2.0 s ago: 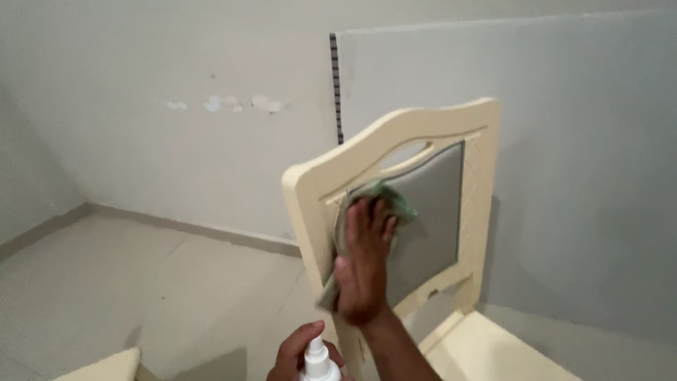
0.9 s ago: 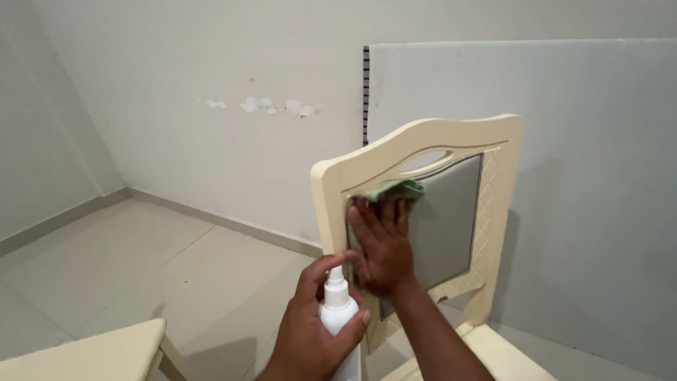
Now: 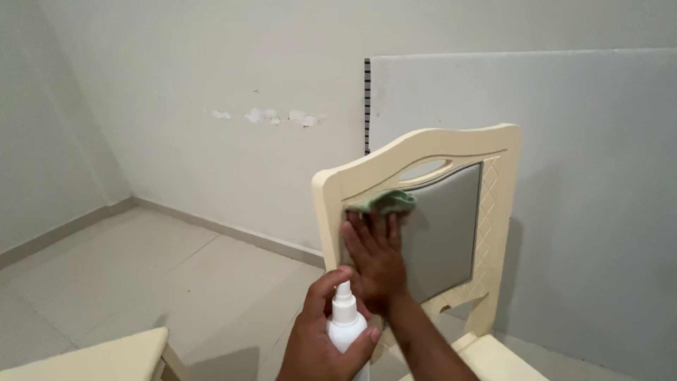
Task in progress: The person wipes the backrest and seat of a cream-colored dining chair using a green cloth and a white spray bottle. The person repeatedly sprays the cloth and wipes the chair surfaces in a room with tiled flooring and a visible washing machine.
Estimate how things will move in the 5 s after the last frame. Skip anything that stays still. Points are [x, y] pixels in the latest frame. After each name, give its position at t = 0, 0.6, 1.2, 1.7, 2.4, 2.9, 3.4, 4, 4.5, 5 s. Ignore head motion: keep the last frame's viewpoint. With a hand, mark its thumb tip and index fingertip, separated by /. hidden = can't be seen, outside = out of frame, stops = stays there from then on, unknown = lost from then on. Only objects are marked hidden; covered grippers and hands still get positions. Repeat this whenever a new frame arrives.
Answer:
green cleaning cloth: [374, 235] [392, 212] [395, 197] [382, 222] [412, 276] [424, 293] [419, 298] [422, 248] [409, 211] [400, 211]
white spray bottle: [348, 339] [349, 341] [357, 332] [347, 330] [344, 348] [336, 346] [334, 341] [338, 337] [339, 326] [357, 322]
left hand: [374, 332]/[350, 273] [374, 342]/[351, 285] [383, 329]/[358, 267] [373, 312]/[347, 254] [368, 338]/[344, 278] [359, 339]/[332, 282] [358, 335]/[329, 280] [360, 334]/[333, 280] [364, 324]/[334, 269] [380, 321]/[354, 263]
right hand: [339, 256]/[347, 213] [360, 222]/[379, 179] [357, 225]/[379, 181] [343, 249]/[364, 206] [378, 289]/[406, 252] [396, 302]/[430, 273] [391, 304]/[420, 275] [391, 271]/[408, 234] [375, 238]/[394, 197] [362, 238]/[376, 195]

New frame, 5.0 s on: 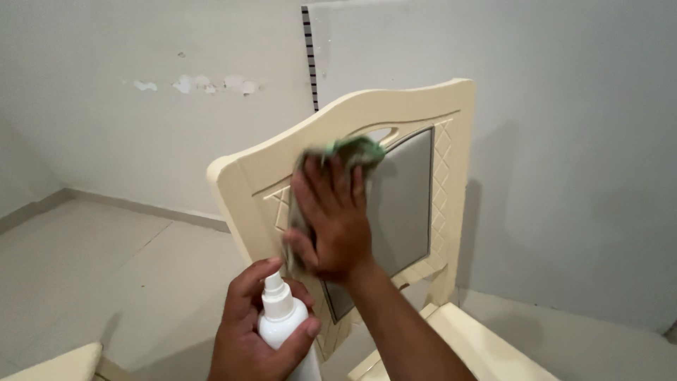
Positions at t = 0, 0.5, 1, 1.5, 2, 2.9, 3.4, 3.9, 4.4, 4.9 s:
green cleaning cloth: [332, 190] [350, 216] [367, 256] [391, 241] [402, 235] [400, 269] [401, 266] [406, 260] [403, 262] [374, 339]
white spray bottle: [286, 331] [299, 320] [313, 306] [323, 304] [333, 311] [336, 322] [342, 322] [347, 322] [346, 323] [340, 362]
left hand: [315, 324]/[279, 262] [327, 316]/[294, 258] [343, 309]/[311, 257] [351, 304]/[322, 251] [359, 309]/[331, 255] [360, 317]/[334, 259] [367, 319]/[341, 262] [371, 319]/[346, 262] [371, 319]/[346, 263] [369, 356]/[346, 291]
right hand: [291, 227]/[301, 175] [307, 258]/[314, 211] [331, 288]/[337, 251] [353, 260]/[372, 217] [372, 246]/[389, 210] [370, 280]/[383, 248] [373, 277]/[384, 246] [385, 272]/[392, 241] [390, 264]/[405, 238] [391, 334]/[379, 306]

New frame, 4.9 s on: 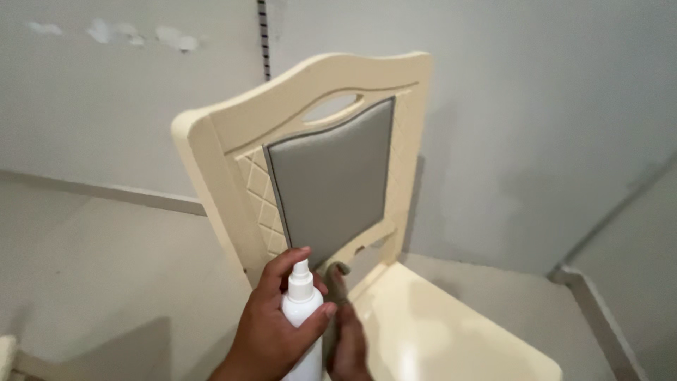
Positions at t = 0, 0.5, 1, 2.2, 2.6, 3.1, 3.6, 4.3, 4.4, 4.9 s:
green cleaning cloth: [332, 302] outside outside outside outside outside outside outside outside outside
white spray bottle: [304, 320] outside outside outside outside outside outside outside outside outside
left hand: [332, 311]/[307, 253] outside/[358, 364] outside outside outside outside outside outside outside outside
right hand: [348, 295]/[335, 272] outside/[444, 373] outside outside outside outside outside outside outside/[499, 375] outside/[507, 364]

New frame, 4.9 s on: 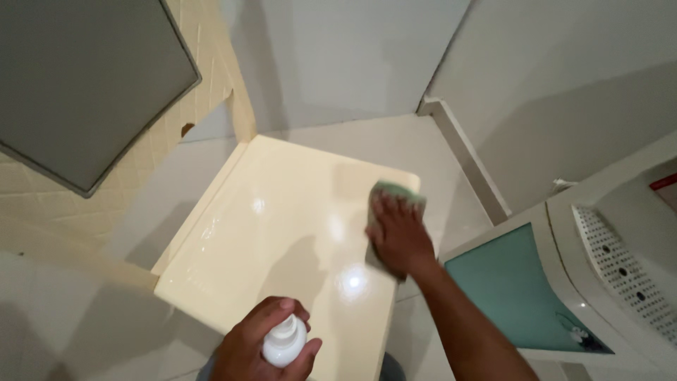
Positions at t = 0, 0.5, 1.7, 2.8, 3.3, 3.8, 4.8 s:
green cleaning cloth: [395, 228] [385, 229] [386, 200] [358, 215] [335, 209] [338, 194] [321, 178]
white spray bottle: [284, 345] [278, 333] [280, 329] [287, 270] [292, 242] [298, 234] [298, 214]
left hand: [316, 342]/[288, 299] [311, 331]/[284, 292] [314, 327]/[284, 290] [315, 267]/[286, 223] [318, 240]/[295, 195] [324, 233]/[300, 189] [321, 206]/[289, 170]
right hand: [365, 227]/[373, 195] [357, 229]/[362, 197] [350, 205]/[364, 171] [326, 226]/[335, 193] [304, 236]/[308, 195] [306, 209]/[309, 174] [295, 200]/[290, 165]

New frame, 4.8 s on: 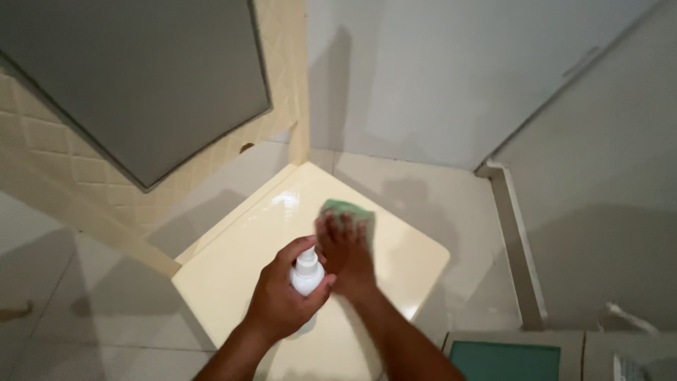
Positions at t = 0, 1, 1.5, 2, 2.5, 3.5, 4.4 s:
green cleaning cloth: [346, 238] [322, 252] [312, 286] [302, 290] [311, 291] [324, 309] [300, 290]
white spray bottle: [307, 284] [298, 296] [263, 315] [255, 327] [262, 328] [264, 352] [233, 336]
left hand: [332, 282]/[313, 239] [326, 294]/[301, 253] [294, 313]/[270, 270] [286, 326]/[263, 285] [295, 321]/[264, 284] [297, 343]/[262, 306] [258, 318]/[225, 286]
right hand: [314, 251]/[321, 216] [295, 291]/[294, 242] [285, 319]/[285, 278] [271, 324]/[274, 284] [284, 327]/[282, 287] [307, 336]/[296, 296] [279, 309]/[280, 271]

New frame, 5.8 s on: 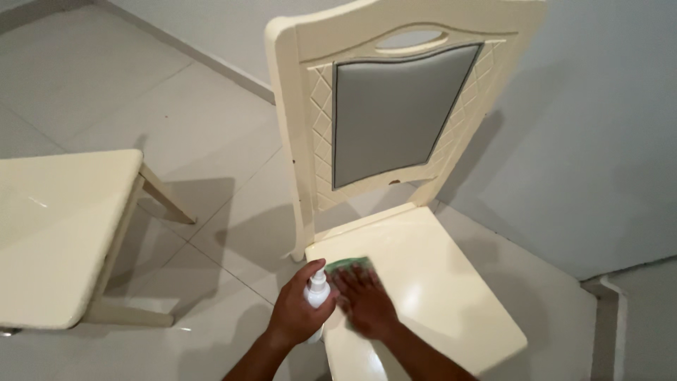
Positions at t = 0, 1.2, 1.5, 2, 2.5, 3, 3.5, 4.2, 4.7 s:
green cleaning cloth: [354, 288] [399, 319] [448, 319] [447, 328] [445, 333] [441, 336] [398, 350] [439, 366] [435, 352]
white spray bottle: [316, 301] [349, 317] [382, 339] [387, 346] [384, 347] [377, 345] [364, 340] [377, 344] [379, 340]
left hand: [334, 295]/[322, 259] [372, 311]/[363, 267] [408, 343]/[410, 295] [413, 348]/[414, 303] [410, 349]/[406, 305] [405, 359]/[388, 296] [382, 345]/[361, 307] [400, 350]/[390, 290] [397, 349]/[396, 302]
right hand: [339, 300]/[336, 272] [430, 302]/[395, 292] [490, 294]/[435, 268] [495, 302]/[434, 277] [492, 306]/[431, 282] [458, 323]/[442, 306] [386, 373]/[377, 342] [416, 375]/[416, 338] [416, 366]/[411, 331]

